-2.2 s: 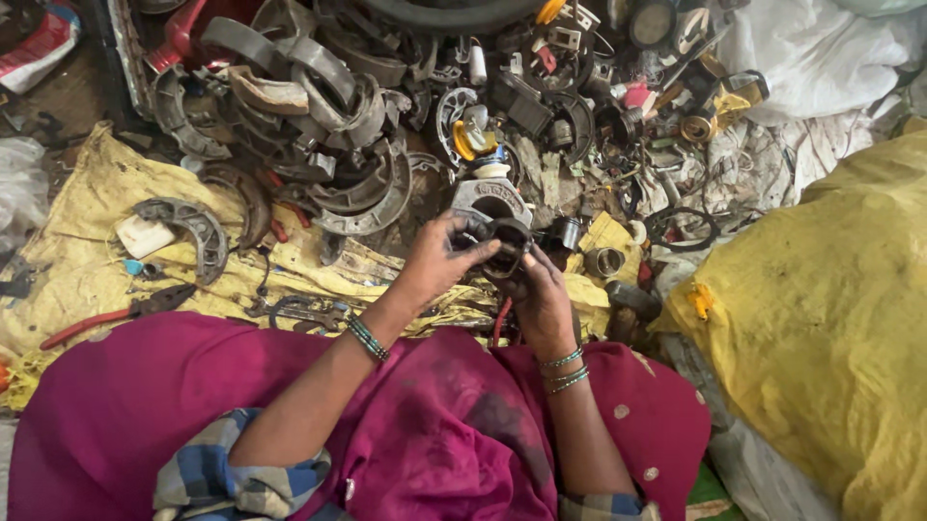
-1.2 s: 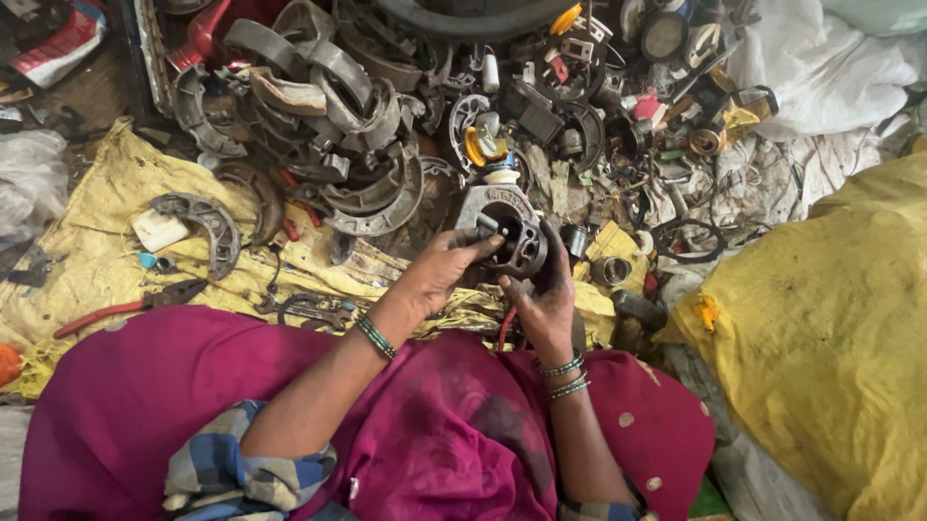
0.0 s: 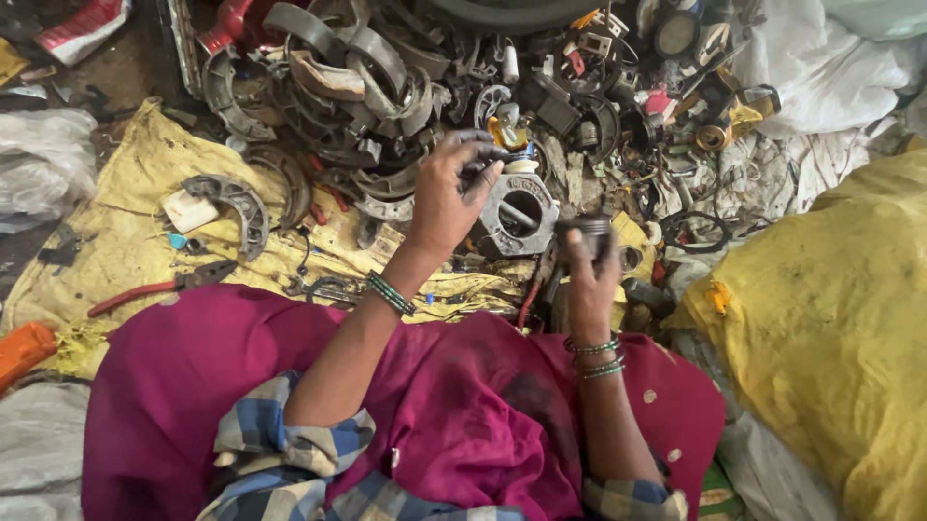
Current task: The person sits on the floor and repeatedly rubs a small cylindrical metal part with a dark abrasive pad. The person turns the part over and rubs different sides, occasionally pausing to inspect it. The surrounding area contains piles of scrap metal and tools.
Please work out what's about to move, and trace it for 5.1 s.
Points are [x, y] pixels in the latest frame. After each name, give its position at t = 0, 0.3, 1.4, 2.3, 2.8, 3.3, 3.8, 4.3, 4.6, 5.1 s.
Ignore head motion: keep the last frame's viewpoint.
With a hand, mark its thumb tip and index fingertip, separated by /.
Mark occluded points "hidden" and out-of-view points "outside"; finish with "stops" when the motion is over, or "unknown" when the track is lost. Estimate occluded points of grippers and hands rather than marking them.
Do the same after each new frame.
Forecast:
small grooved metal piston: [584, 239] [527, 265] [622, 261] [559, 249] [549, 248] [550, 249] [518, 234] [515, 229] [518, 225] [537, 235]
left hand: [497, 167]/[494, 154] [497, 161]/[493, 147] [494, 182]/[484, 158] [522, 240]/[517, 219] [541, 254]/[538, 216] [535, 261]/[546, 243] [510, 223]/[506, 211] [504, 223]/[502, 221] [505, 222]/[510, 224] [534, 239]/[530, 221]
right hand: [580, 238]/[592, 222] [516, 259]/[555, 232] [566, 250]/[629, 231] [590, 245]/[555, 236] [582, 241]/[545, 237] [577, 243]/[550, 241] [549, 249]/[538, 240] [526, 255]/[532, 239] [536, 251]/[551, 239] [564, 241]/[545, 222]

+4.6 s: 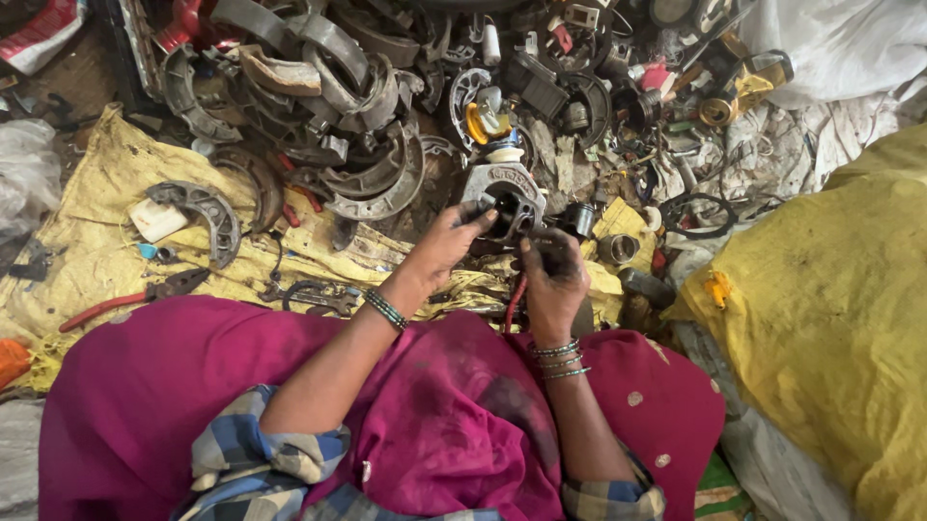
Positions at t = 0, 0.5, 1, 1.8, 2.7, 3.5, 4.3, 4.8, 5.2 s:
small grooved metal piston: [508, 219] [525, 230] [547, 235] [531, 239] [542, 230] [543, 231] [528, 236] [526, 237] [516, 233]
left hand: [495, 215]/[501, 216] [520, 235]/[516, 215] [541, 253]/[541, 218] [515, 234]/[517, 221] [522, 229]/[521, 212] [517, 246]/[505, 226] [507, 242]/[490, 227] [499, 232]/[491, 223] [484, 220]/[483, 213]
right hand: [526, 245]/[542, 233] [555, 235]/[536, 215] [579, 251]/[553, 213] [540, 255]/[543, 204] [573, 234]/[548, 215] [545, 241]/[562, 203] [544, 230]/[530, 207] [544, 243]/[540, 209] [518, 259]/[538, 206]

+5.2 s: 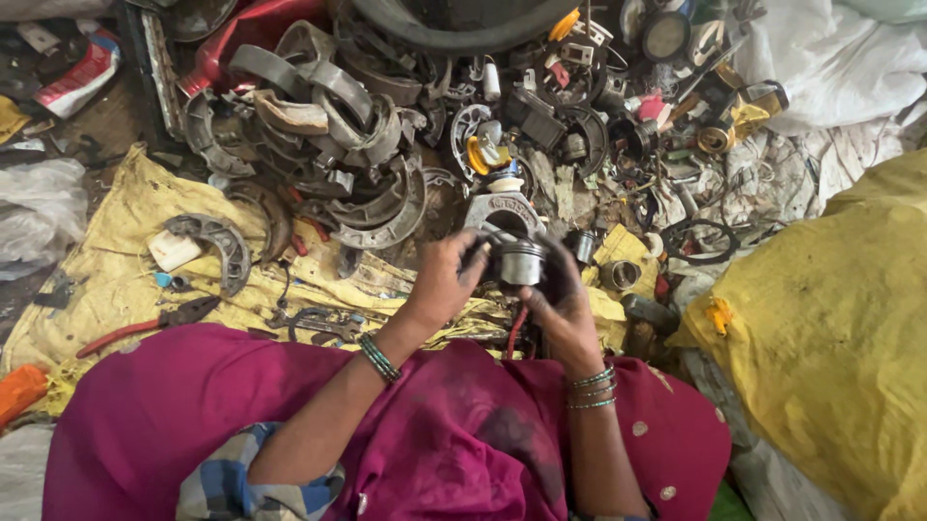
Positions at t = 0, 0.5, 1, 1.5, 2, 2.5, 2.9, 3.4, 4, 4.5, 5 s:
small grooved metal piston: [520, 263] [516, 268] [478, 307] [505, 270] [579, 246] [564, 250] [543, 266] [515, 282] [515, 285] [515, 279] [518, 271]
thin dark piston ring: [492, 246] [478, 244] [458, 236] hidden hidden hidden hidden hidden hidden hidden hidden
left hand: [487, 250]/[486, 242] [481, 228]/[479, 220] [446, 208]/[454, 197] [473, 258]/[496, 233] [453, 188]/[485, 141] unknown
right hand: [521, 291]/[542, 236] [529, 284]/[519, 253] [491, 324]/[488, 274] [493, 298]/[516, 244] [590, 248]/[570, 247] [587, 251]/[561, 241] [572, 256]/[538, 248] [546, 266]/[515, 262] [543, 262]/[516, 267] [551, 262]/[502, 271] [550, 256]/[510, 263]

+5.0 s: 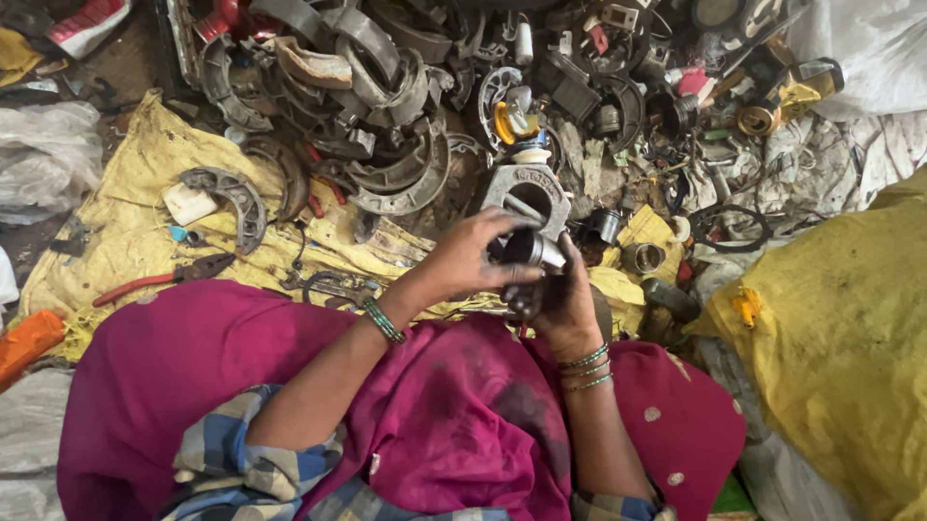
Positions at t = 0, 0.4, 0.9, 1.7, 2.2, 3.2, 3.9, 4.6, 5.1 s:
small grooved metal piston: [533, 252] [521, 252] [514, 264] [540, 249] [552, 255] [556, 267] [544, 259] [557, 265] [536, 265]
left hand: [534, 272]/[529, 225] [533, 270]/[522, 226] [520, 239]/[511, 231] [521, 247]/[527, 232] [525, 259]/[530, 236] [539, 283]/[559, 240] [533, 261]/[541, 237] [526, 250]/[537, 226] [517, 228]/[520, 198]
right hand: [568, 238]/[525, 242] [569, 237]/[514, 242] [550, 246]/[509, 258] [571, 242]/[529, 239] [578, 244]/[541, 237] [560, 249]/[541, 252] [569, 258]/[544, 245] [593, 248]/[563, 239] [534, 247]/[593, 216]

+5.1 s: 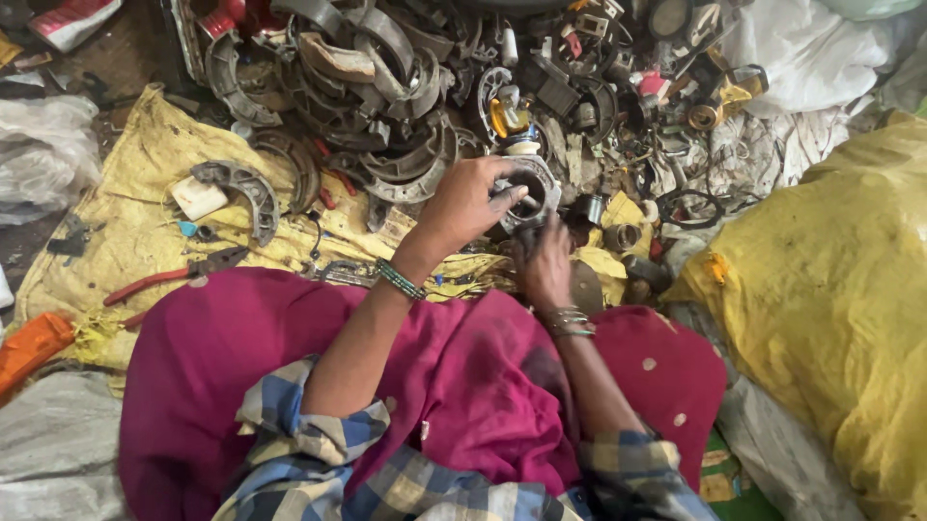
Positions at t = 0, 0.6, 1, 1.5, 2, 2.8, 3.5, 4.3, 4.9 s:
small grooved metal piston: [533, 236] [570, 223] [543, 237] [571, 222] [601, 197] [540, 226] [535, 213] [525, 217] [523, 218]
left hand: [527, 195]/[526, 171] [523, 198]/[526, 163] [524, 200]/[526, 166] [519, 204]/[520, 164] [513, 213]/[514, 175] [541, 243]/[540, 201] [535, 225]/[537, 208] [523, 218]/[516, 196] [509, 212]/[506, 213]
right hand: [530, 220]/[579, 189] [546, 224]/[594, 195] [540, 238]/[571, 204] [549, 229]/[591, 198] [572, 215]/[620, 191] [568, 219]/[537, 214] [558, 220]/[528, 215] [556, 221]/[533, 217] [537, 229]/[538, 223]

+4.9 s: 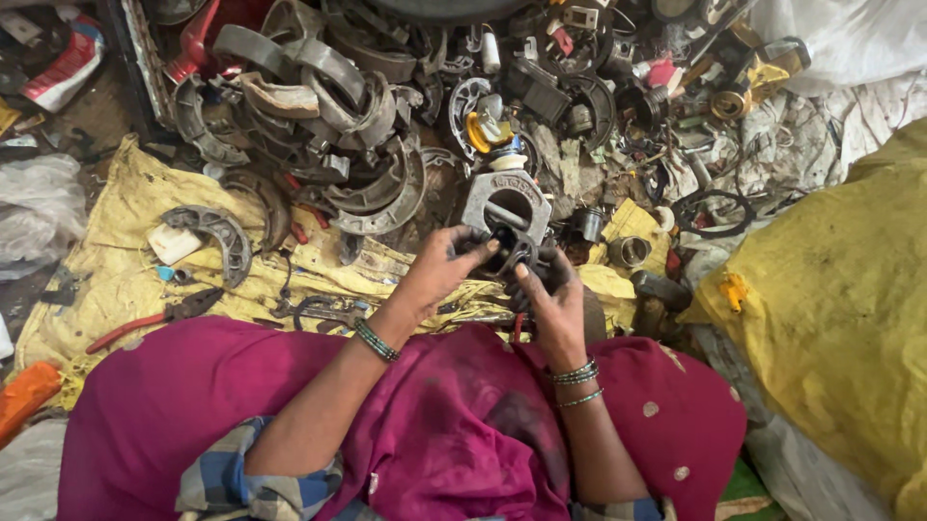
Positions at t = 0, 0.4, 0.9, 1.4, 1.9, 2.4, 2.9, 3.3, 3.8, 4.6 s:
small grooved metal piston: [510, 253] [510, 260] [507, 265] [508, 267] [509, 268] [510, 272] [521, 263] [517, 260] [501, 257] [505, 247]
left hand: [495, 246]/[495, 245] [499, 255]/[486, 247] [501, 256]/[482, 241] [501, 266]/[485, 246] [501, 279]/[503, 252] [502, 277]/[509, 255] [504, 254]/[498, 252] [507, 263]/[507, 254] [494, 245]/[477, 235] [500, 252]/[490, 232]
right hand: [523, 268]/[526, 259] [526, 275]/[523, 262] [529, 278]/[521, 260] [534, 263]/[513, 259] [527, 267]/[517, 250] [528, 267]/[521, 250] [529, 266]/[521, 246] [530, 267]/[524, 248] [540, 260]/[517, 255] [528, 272]/[517, 273]

